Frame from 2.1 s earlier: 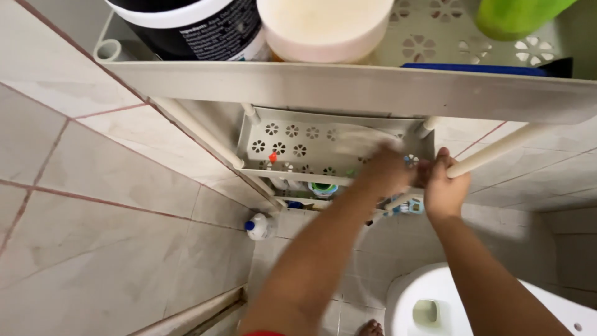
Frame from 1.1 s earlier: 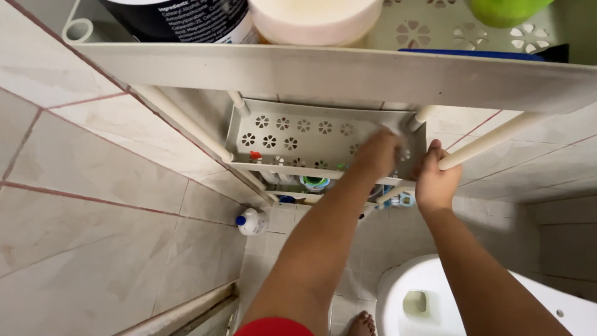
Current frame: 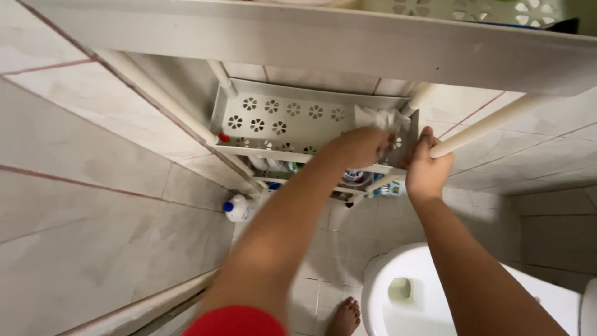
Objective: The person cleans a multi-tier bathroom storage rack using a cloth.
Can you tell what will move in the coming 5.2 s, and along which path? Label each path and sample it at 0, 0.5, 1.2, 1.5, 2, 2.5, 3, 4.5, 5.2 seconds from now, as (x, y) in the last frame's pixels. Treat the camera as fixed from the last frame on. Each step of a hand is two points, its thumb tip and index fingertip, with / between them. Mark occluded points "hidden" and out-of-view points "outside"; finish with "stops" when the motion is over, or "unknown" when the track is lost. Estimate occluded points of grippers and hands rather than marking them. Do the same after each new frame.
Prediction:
white cleaning cloth: (378, 119) (239, 104) (298, 135) (380, 148) (268, 144) (266, 135) (233, 139) (260, 112) (234, 110)
left hand: (377, 152)/(384, 151) (300, 120)/(261, 108) (289, 139)/(277, 140) (364, 158)/(365, 155) (261, 157)/(275, 143) (247, 139)/(255, 124) (190, 119)/(184, 119) (199, 116)/(204, 121) (196, 117)/(200, 119)
right hand: (428, 129)/(419, 154) (424, 127)/(415, 154) (428, 129)/(416, 154) (431, 128)/(416, 153) (421, 127)/(407, 152) (330, 200)/(331, 190) (248, 144)/(241, 129) (284, 136)/(264, 125) (249, 135)/(228, 114)

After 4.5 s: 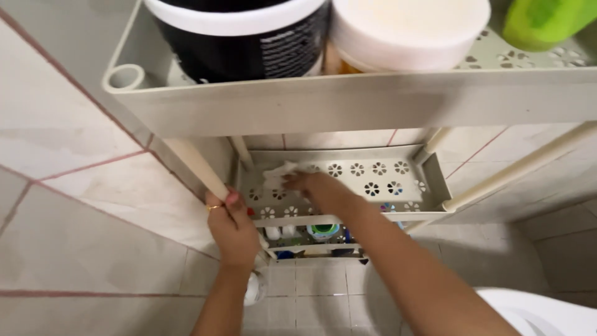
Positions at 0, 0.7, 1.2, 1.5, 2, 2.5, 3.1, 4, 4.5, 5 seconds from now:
white cleaning cloth: (279, 175) (256, 178) (386, 167) (338, 173) (305, 187) (374, 161) (257, 174) (401, 168) (319, 172) (363, 159)
left hand: (232, 191)/(236, 195) (231, 193)/(233, 194) (234, 193)/(236, 196) (233, 193)/(236, 198) (234, 197)/(236, 196) stops
right hand: (305, 195)/(285, 187) (275, 200)/(250, 183) (399, 197)/(378, 167) (340, 178)/(343, 168) (326, 188)/(313, 173) (350, 196)/(352, 189) (267, 178)/(263, 173) (404, 185)/(407, 178) (323, 175)/(318, 172) (367, 153)/(366, 153)

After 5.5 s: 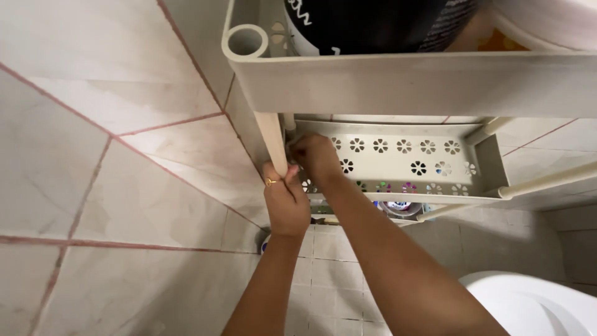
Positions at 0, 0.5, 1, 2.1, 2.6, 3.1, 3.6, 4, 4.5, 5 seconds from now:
white cleaning cloth: (292, 149) (326, 151) (391, 164) (354, 144) (419, 166) (345, 146) (416, 167) (379, 165) (329, 162) (413, 146)
right hand: (296, 156)/(292, 149) (333, 146)/(330, 142) (396, 170)/(393, 164) (358, 160)/(350, 153) (424, 168)/(420, 174) (355, 152)/(344, 143) (422, 185)/(423, 180) (297, 162)/(297, 158) (336, 166)/(332, 158) (414, 155)/(419, 150)

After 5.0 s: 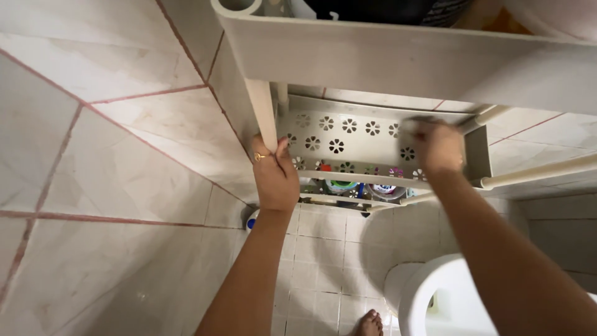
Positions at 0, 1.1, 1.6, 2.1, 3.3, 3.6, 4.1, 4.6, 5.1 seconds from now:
white cleaning cloth: (410, 129) (448, 140) (302, 124) (316, 156) (399, 139) (410, 141) (364, 126) (415, 145) (319, 125)
left hand: (282, 144)/(277, 139) (280, 147)/(275, 144) (280, 145)/(276, 146) (280, 147)/(276, 146) (271, 146)/(265, 145) (268, 145)/(263, 147) (272, 146)/(266, 149) (270, 144)/(261, 140) (273, 150)/(269, 141)
right hand: (411, 138)/(415, 133) (451, 149)/(447, 145) (314, 125)/(309, 124) (326, 163)/(321, 159) (405, 147)/(394, 136) (420, 151)/(415, 146) (364, 129)/(365, 134) (422, 164)/(426, 164) (329, 134)/(324, 129)

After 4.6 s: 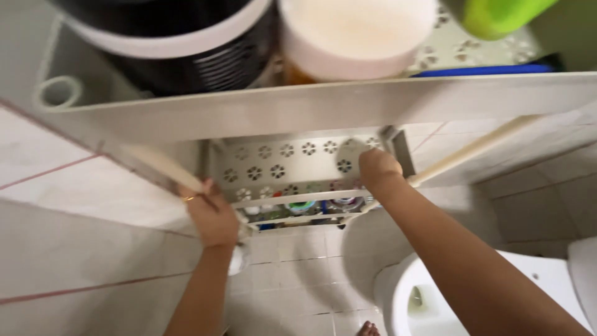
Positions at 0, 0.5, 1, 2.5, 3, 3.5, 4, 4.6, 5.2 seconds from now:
white cleaning cloth: (360, 152) (265, 152) (229, 156) hidden hidden hidden (387, 142) (300, 142) (294, 162)
left hand: (209, 182)/(200, 180) (213, 187)/(209, 179) (214, 182)/(214, 180) (212, 184)/(211, 181) (212, 182)/(210, 179) (213, 183)/(212, 180) (216, 184)/(214, 180) (214, 182)/(210, 181) (210, 183)/(206, 181)
right hand: (370, 169)/(374, 168) (275, 158)/(270, 155) (231, 158)/(226, 153) (229, 178)/(223, 174) (229, 160)/(227, 158) (237, 181)/(238, 181) (393, 149)/(398, 152) (306, 152)/(299, 144) (246, 195)/(242, 192)

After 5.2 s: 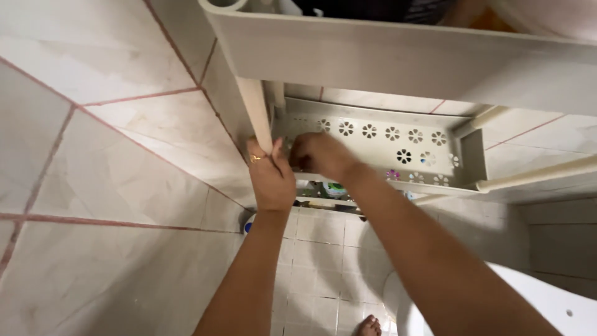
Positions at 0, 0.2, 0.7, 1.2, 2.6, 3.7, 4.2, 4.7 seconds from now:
white cleaning cloth: (351, 141) (349, 148) (406, 133) hidden (422, 156) (427, 141) (294, 141) (424, 135)
right hand: (300, 164)/(297, 161) (354, 140)/(347, 146) (404, 137)/(413, 131) (321, 119)/(317, 119) (429, 169)/(433, 169) (430, 159)/(427, 154) (304, 140)/(296, 133) (430, 145)/(431, 140)

